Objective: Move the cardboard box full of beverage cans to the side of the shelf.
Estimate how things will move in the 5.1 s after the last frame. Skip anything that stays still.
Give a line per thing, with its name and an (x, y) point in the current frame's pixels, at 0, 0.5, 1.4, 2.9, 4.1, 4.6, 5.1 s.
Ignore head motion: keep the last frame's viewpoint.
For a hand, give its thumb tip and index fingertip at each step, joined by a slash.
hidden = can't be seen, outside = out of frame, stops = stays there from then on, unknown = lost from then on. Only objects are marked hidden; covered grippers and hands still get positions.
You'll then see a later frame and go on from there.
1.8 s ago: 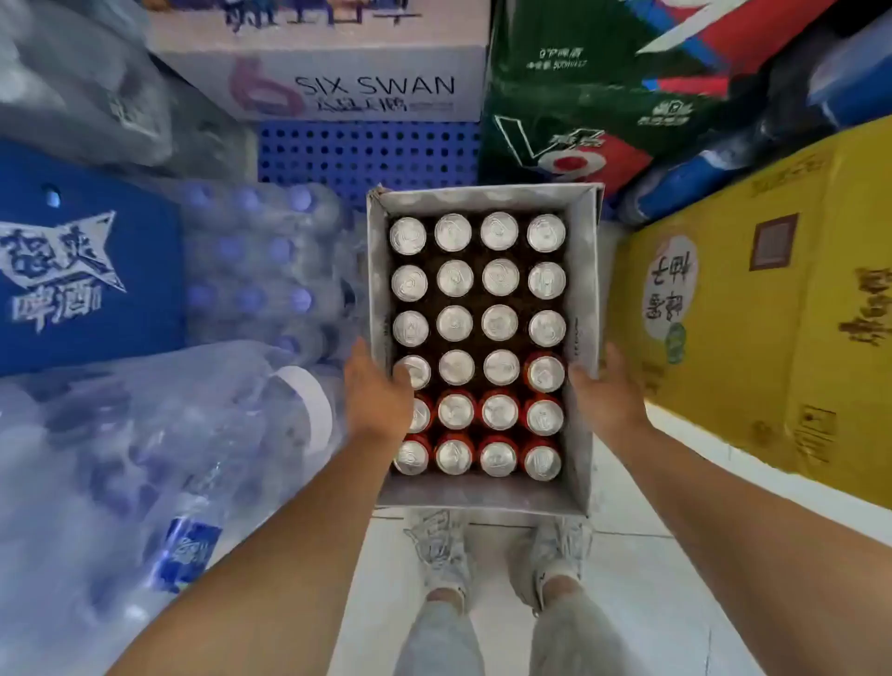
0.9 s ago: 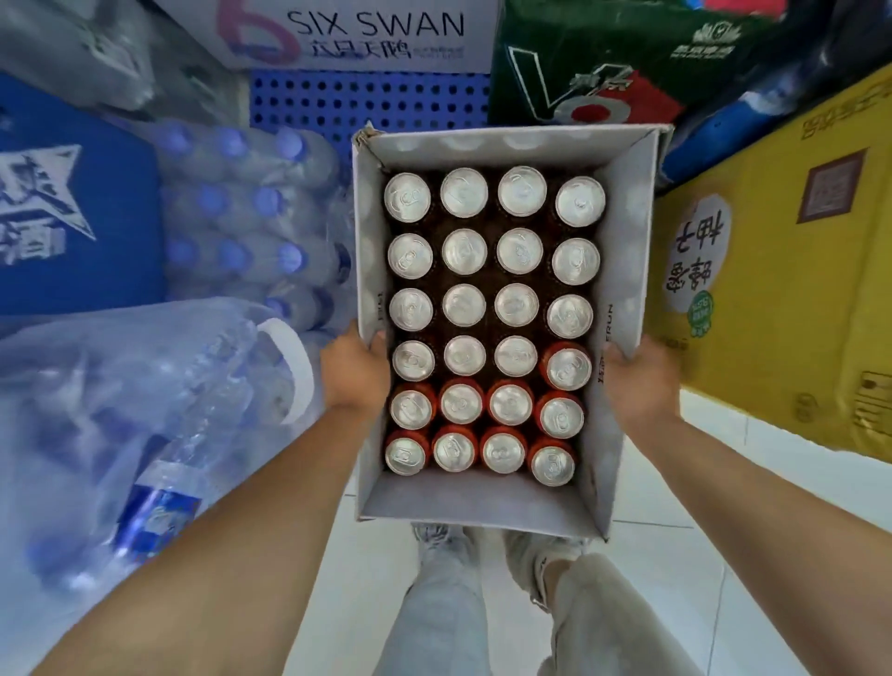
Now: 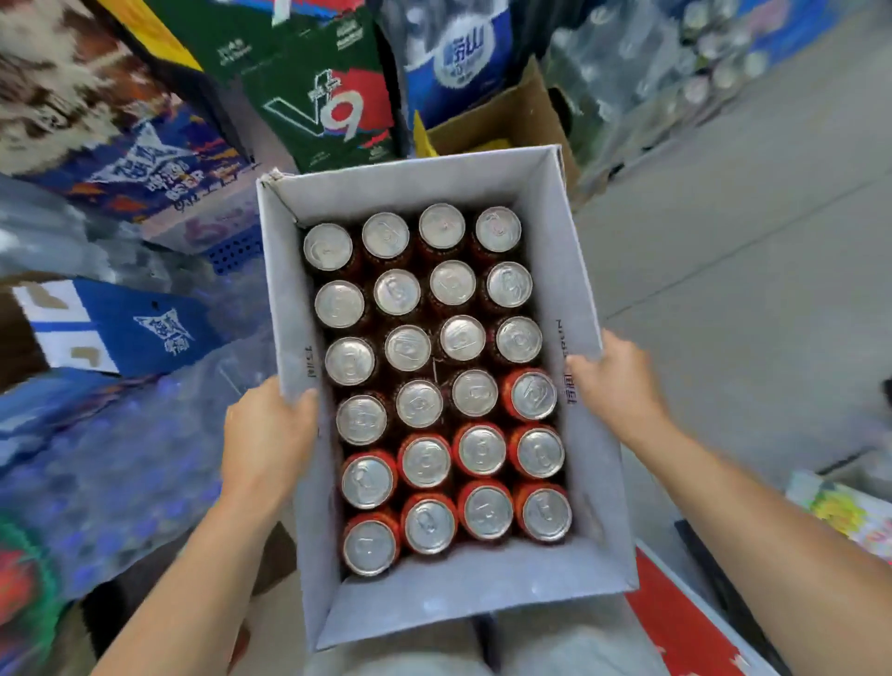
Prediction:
open cardboard box of cans: (443, 393) (756, 412) outside outside outside outside outside
red beverage can: (461, 339) outside outside outside outside outside outside
red beverage can: (407, 348) (866, 333) outside outside outside outside outside
red beverage can: (452, 283) outside outside outside outside outside outside
red beverage can: (397, 293) outside outside outside outside outside outside
red beverage can: (517, 340) outside outside outside outside outside outside
red beverage can: (509, 284) outside outside outside outside outside outside
red beverage can: (474, 393) (885, 432) outside outside outside outside outside
red beverage can: (420, 403) (826, 402) outside outside outside outside outside
left hand: (304, 386)/(301, 405) (732, 300)/(722, 328) outside outside outside outside outside
right hand: (574, 358)/(575, 356) outside outside outside outside outside outside

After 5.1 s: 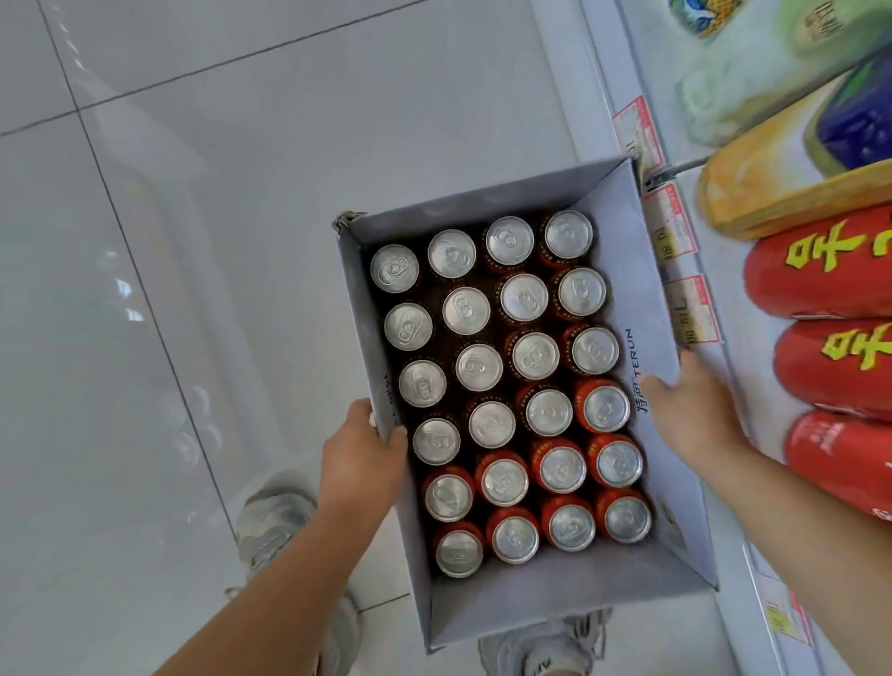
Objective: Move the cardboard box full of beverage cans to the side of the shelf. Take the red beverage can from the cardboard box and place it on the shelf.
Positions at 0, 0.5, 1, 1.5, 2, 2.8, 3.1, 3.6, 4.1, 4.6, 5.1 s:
red beverage can: (534, 355) (534, 356) (534, 356) (574, 376) hidden hidden hidden hidden hidden hidden hidden
left hand: (395, 423)/(384, 411) (484, 381)/(472, 320) (468, 392)/(488, 331) (493, 411)/(485, 329) unknown
right hand: (646, 379)/(655, 370) (520, 396)/(551, 350) (511, 381)/(546, 319) (546, 411)/(593, 344) unknown

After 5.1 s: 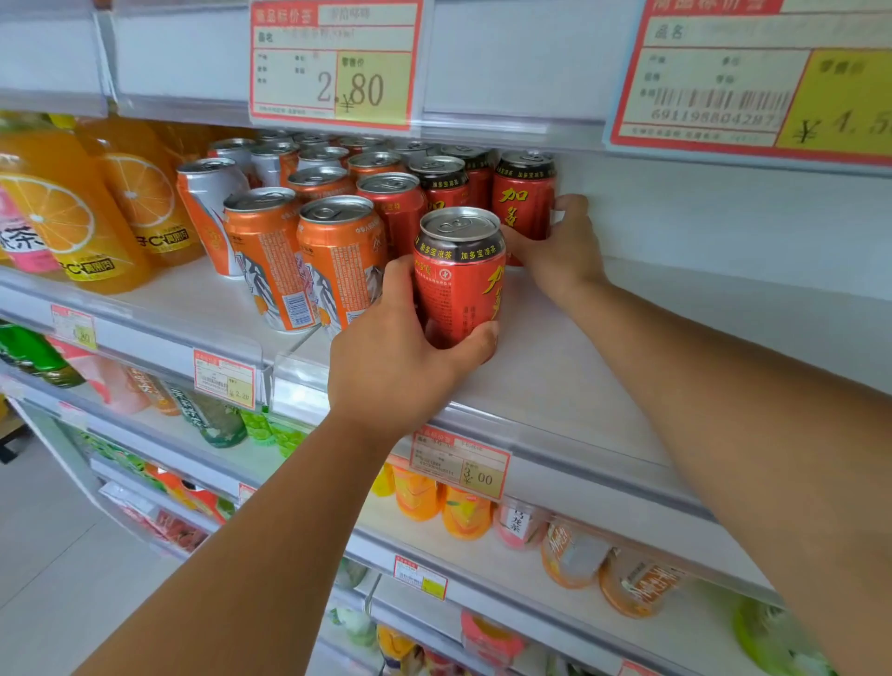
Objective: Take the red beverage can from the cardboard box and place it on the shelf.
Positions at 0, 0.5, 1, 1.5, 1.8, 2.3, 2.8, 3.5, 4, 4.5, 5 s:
red beverage can: (523, 203) (515, 186) (515, 186) (515, 186) (515, 186) (515, 186) hidden hidden hidden hidden hidden
red beverage can: (459, 276) (459, 279) (482, 288) (481, 250) (480, 234) (487, 228) hidden hidden hidden hidden hidden
left hand: (496, 319)/(430, 269) (493, 320)/(435, 261) (463, 372)/(427, 313) (460, 422)/(425, 374) (459, 418)/(423, 375) (459, 421)/(426, 376) outside outside outside outside outside
right hand: (494, 228)/(547, 206) (548, 196)/(597, 202) (454, 318)/(492, 253) (466, 289)/(523, 231) (457, 267)/(520, 225) (465, 257)/(544, 220) outside/(362, 666) outside outside outside outside

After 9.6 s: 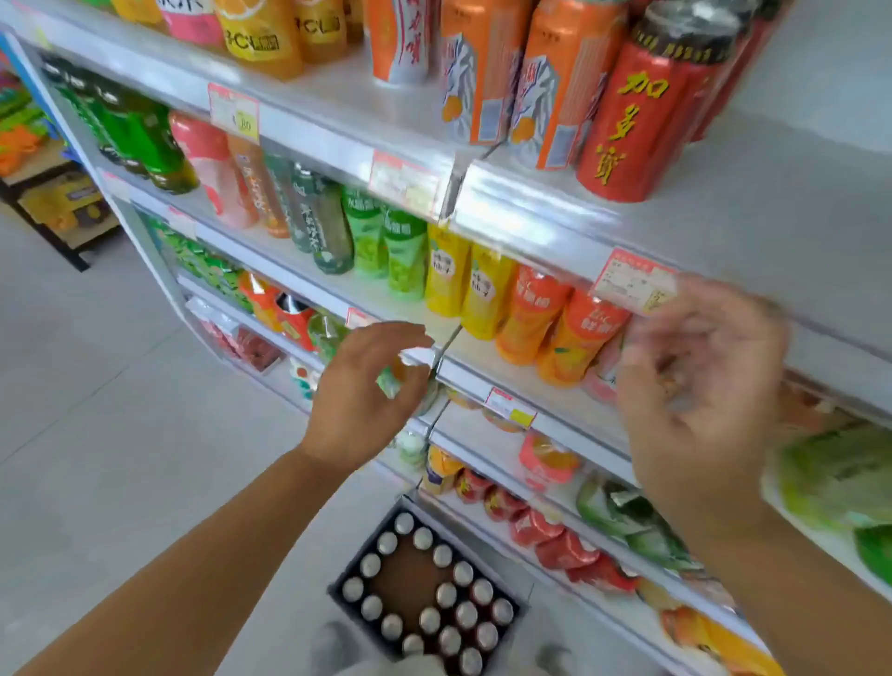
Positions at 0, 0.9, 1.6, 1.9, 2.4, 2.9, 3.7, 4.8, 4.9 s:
red beverage can: (461, 573) (461, 573) (446, 570) (449, 547) (495, 421) outside (873, 153) (816, 54) (816, 53)
red beverage can: (442, 555) (442, 555) (418, 552) (396, 545) (394, 387) (620, 195) (730, 163) (709, 146) (710, 145)
left hand: (422, 364)/(431, 340) (414, 563)/(409, 538) (419, 562)/(413, 533) (407, 545)/(391, 516) (414, 433)/(381, 352) (805, 183)/(786, 10) (887, 155)/(833, 21) (813, 194)/(766, 31) (812, 195)/(765, 33)
right hand: (624, 343)/(674, 281) (435, 571)/(443, 550) (428, 573)/(444, 548) (425, 548)/(443, 523) (459, 457)/(504, 388) outside (854, 167)/outside (785, 81)/(844, 40) (783, 76)/(843, 39)

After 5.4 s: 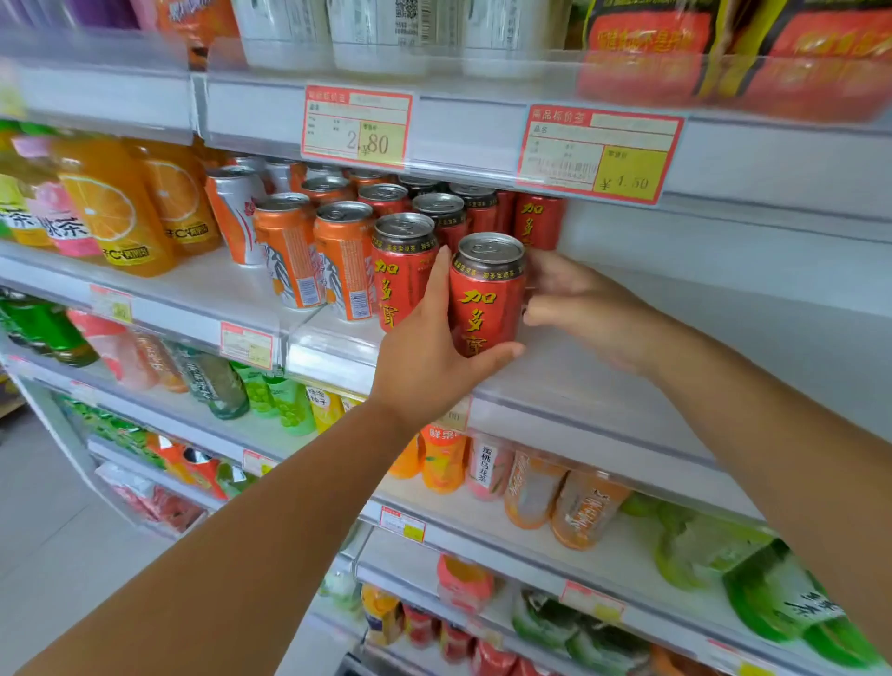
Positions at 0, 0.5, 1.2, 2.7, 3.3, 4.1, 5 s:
red beverage can: (486, 294) (517, 265) (526, 238) hidden hidden hidden (514, 213)
red beverage can: outside outside outside outside outside (333, 577) (515, 283)
red beverage can: outside outside outside outside outside (251, 587) (300, 311)
left hand: (519, 345)/(439, 241) (421, 387)/(413, 344) (426, 387)/(415, 344) outside outside (286, 621)/(256, 549) (347, 301)/(306, 236)
right hand: (517, 318)/(494, 257) (490, 282)/(536, 239) (507, 260)/(545, 240) outside outside (310, 615)/(344, 531) (504, 274)/(528, 226)

